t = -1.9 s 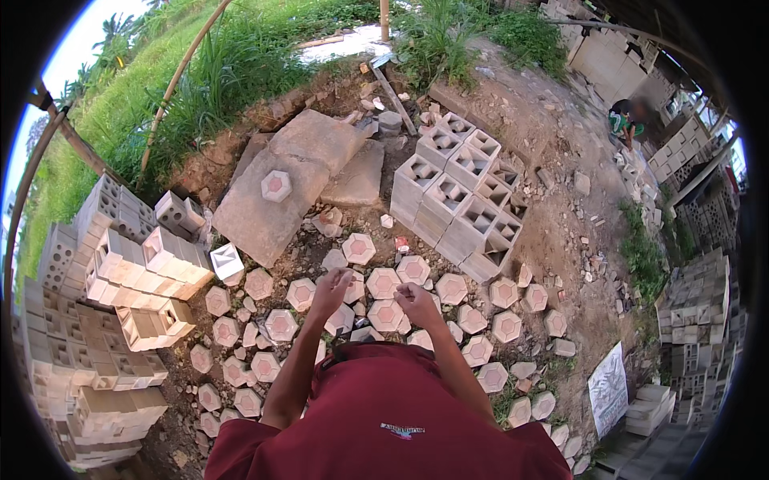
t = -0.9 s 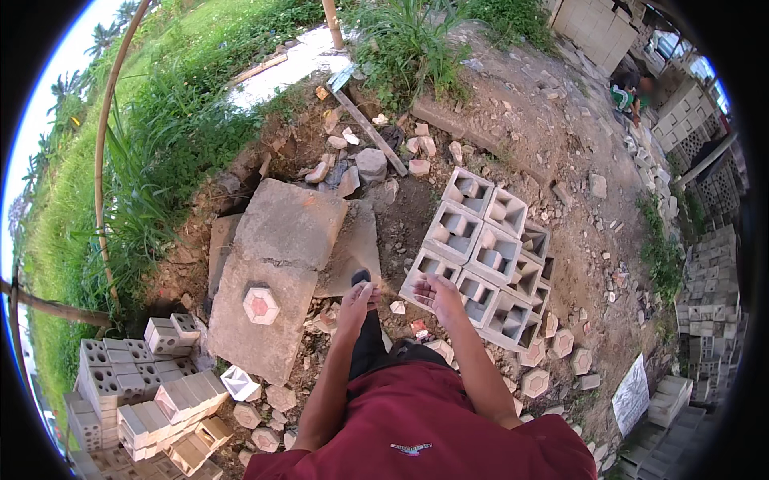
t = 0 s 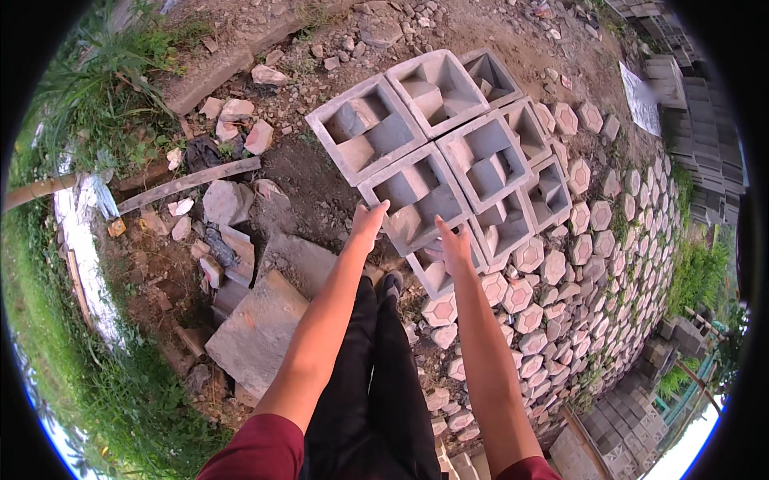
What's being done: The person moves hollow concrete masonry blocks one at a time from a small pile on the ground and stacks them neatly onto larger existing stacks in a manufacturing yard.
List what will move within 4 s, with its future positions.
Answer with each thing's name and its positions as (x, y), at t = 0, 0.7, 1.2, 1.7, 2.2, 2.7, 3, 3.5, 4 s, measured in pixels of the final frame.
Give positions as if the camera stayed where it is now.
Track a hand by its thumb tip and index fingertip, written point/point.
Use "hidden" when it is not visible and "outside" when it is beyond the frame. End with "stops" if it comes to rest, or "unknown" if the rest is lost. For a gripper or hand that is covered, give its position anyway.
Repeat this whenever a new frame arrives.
gray square hollow concrete block: (415, 199) (441, 305) (465, 459) (469, 457) outside (637, 429) (643, 425) (657, 413) (665, 410)
left hand: (389, 200)/(375, 205) (338, 292)/(349, 279) (406, 385)/(410, 393) (454, 401)/(453, 400) (568, 444)/(554, 437) (663, 392)/(648, 392) (665, 388)/(651, 390) unknown
right hand: (437, 219)/(452, 220) (462, 339)/(474, 319) (480, 466)/(492, 442) (499, 455)/(488, 437) outside/(540, 471) (618, 448)/(621, 428) (621, 447)/(625, 428) (639, 430)/(641, 416) (651, 425)/(651, 414)

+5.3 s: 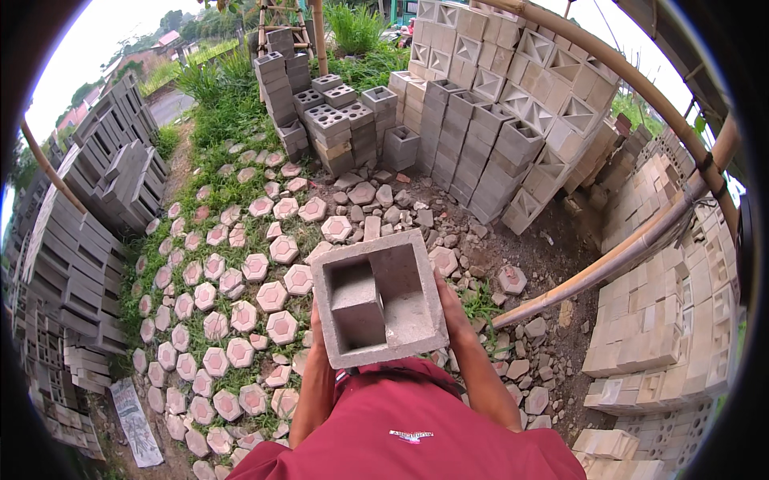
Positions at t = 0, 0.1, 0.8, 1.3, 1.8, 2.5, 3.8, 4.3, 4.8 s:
gray square hollow concrete block: (380, 299) (371, 258) (358, 182) (393, 172) (395, 156) (391, 126) (404, 131) stops
left hand: (320, 293)/(346, 285) (322, 255)/(346, 251) (328, 194)/(339, 198) (372, 176)/(378, 184) (380, 157)/(384, 165) (366, 128)/(370, 139) (380, 136)/(384, 141) (385, 139)/(387, 145) (386, 136)/(389, 142)
right hand: (438, 273)/(419, 274) (428, 234)/(410, 240) (381, 183)/(384, 186) (410, 191)/(408, 192) (408, 177)/(408, 180) (395, 135)/(398, 140) (406, 140)/(409, 144) (408, 140)/(410, 145) (402, 132)/(404, 138)

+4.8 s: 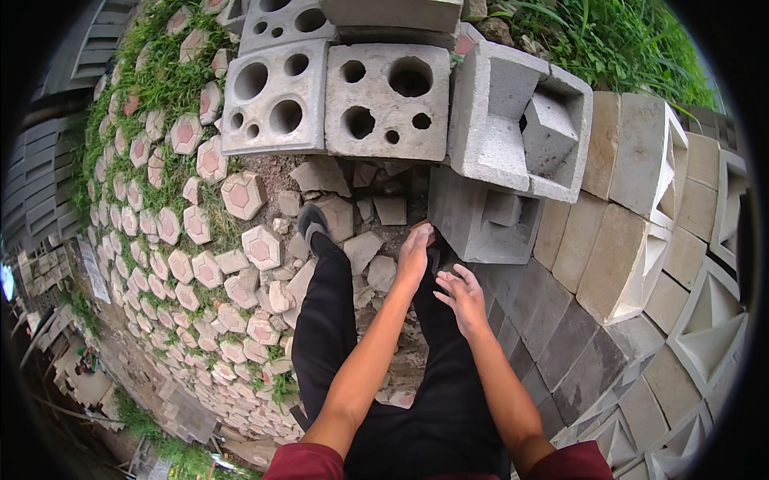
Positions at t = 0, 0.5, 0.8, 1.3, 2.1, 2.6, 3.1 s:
left hand: (422, 230)/(428, 225) (230, 306)/(242, 295) (195, 324)/(204, 312) (174, 367)/(179, 354) (127, 400)/(127, 391) (131, 428)/(131, 421) (141, 432)/(140, 427)
right hand: (452, 276)/(455, 267) (312, 281)/(328, 260) (200, 281)/(211, 268) (121, 315)/(131, 302) (82, 337)/(86, 328) (104, 394)/(106, 390) (123, 420)/(125, 417)

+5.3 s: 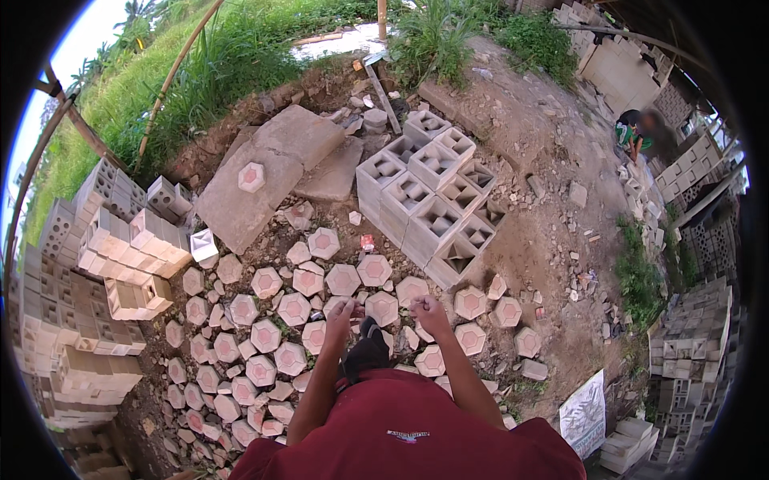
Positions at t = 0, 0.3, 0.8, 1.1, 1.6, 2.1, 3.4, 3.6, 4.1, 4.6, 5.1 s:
gray square hollow concrete block: (434, 162) (434, 162) (434, 162) (434, 162) (434, 162) (434, 162) (407, 152) (419, 137) (419, 142) (425, 183) (402, 272)
left hand: (351, 302)/(359, 303) (341, 237)/(348, 241) (340, 192)/(346, 197) (345, 143)/(351, 148) (392, 154)/(390, 160) (410, 150)/(413, 158) (384, 132)/(393, 140) (395, 116)/(406, 124) (413, 106)/(422, 120) (455, 136)/(461, 160) (453, 255)/(447, 269)
right hand: (413, 303)/(414, 300) (420, 262)/(420, 260) (407, 201)/(409, 203) (414, 170)/(419, 174) (432, 186)/(438, 194) (454, 190)/(448, 196) (444, 155)/(434, 160) (452, 141)/(442, 141) (440, 165)/(441, 167) (413, 219)/(427, 217) (345, 306)/(372, 302)

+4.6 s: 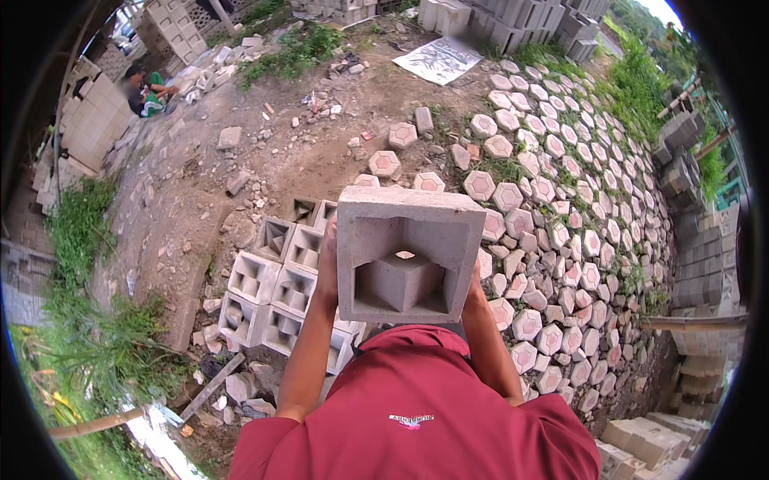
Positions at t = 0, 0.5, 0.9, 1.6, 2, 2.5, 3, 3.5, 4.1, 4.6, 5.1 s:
gray square hollow concrete block: (406, 256) (531, 228) (576, 229) (602, 161) (625, 155) (653, 138) (657, 120) (668, 130) (688, 130) (691, 144) (693, 156)
left hand: (330, 238)/(350, 225) (470, 193)/(479, 195) (541, 185)/(542, 194) (569, 136)/(571, 148) (600, 132)/(598, 144) (632, 120)/(633, 132) (643, 109)/(644, 118) (653, 115)/(653, 125) (676, 119)/(676, 128) (683, 137)/(684, 143) (685, 148)/(685, 154)
right hand: (470, 241)/(445, 235) (574, 252)/(549, 239) (595, 271)/(580, 257) (623, 194)/(608, 188) (638, 188)/(625, 180) (665, 169)/(653, 164) (668, 150)/(658, 151) (674, 156)/(667, 154) (696, 153)/(692, 150) (696, 165)/(690, 164) (696, 177)/(691, 175)

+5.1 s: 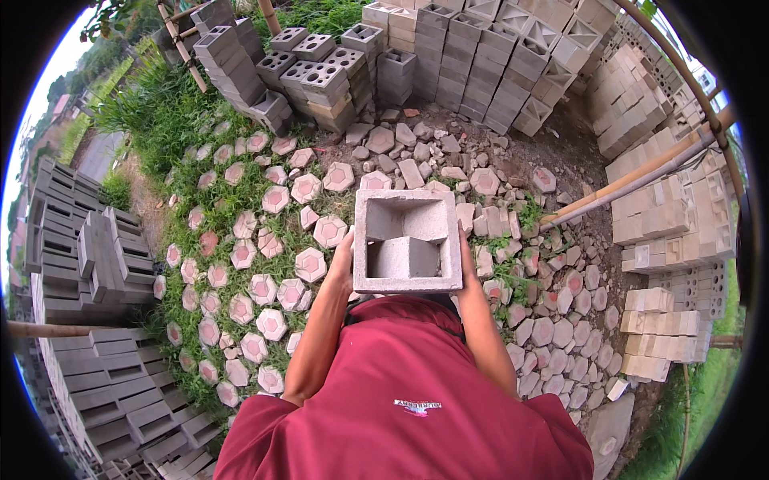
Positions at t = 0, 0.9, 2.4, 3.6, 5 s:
gray square hollow concrete block: (407, 241) (440, 134) (426, 88) (392, 79) (396, 58)
left hand: (354, 228)/(375, 232) (398, 122)/(413, 130) (401, 80)/(400, 91) (364, 79)/(378, 81) (375, 58)/(382, 60)
right hand: (458, 223)/(434, 223) (473, 139)/(464, 140) (447, 96)/(444, 97) (400, 83)/(404, 85) (406, 55)/(410, 63)

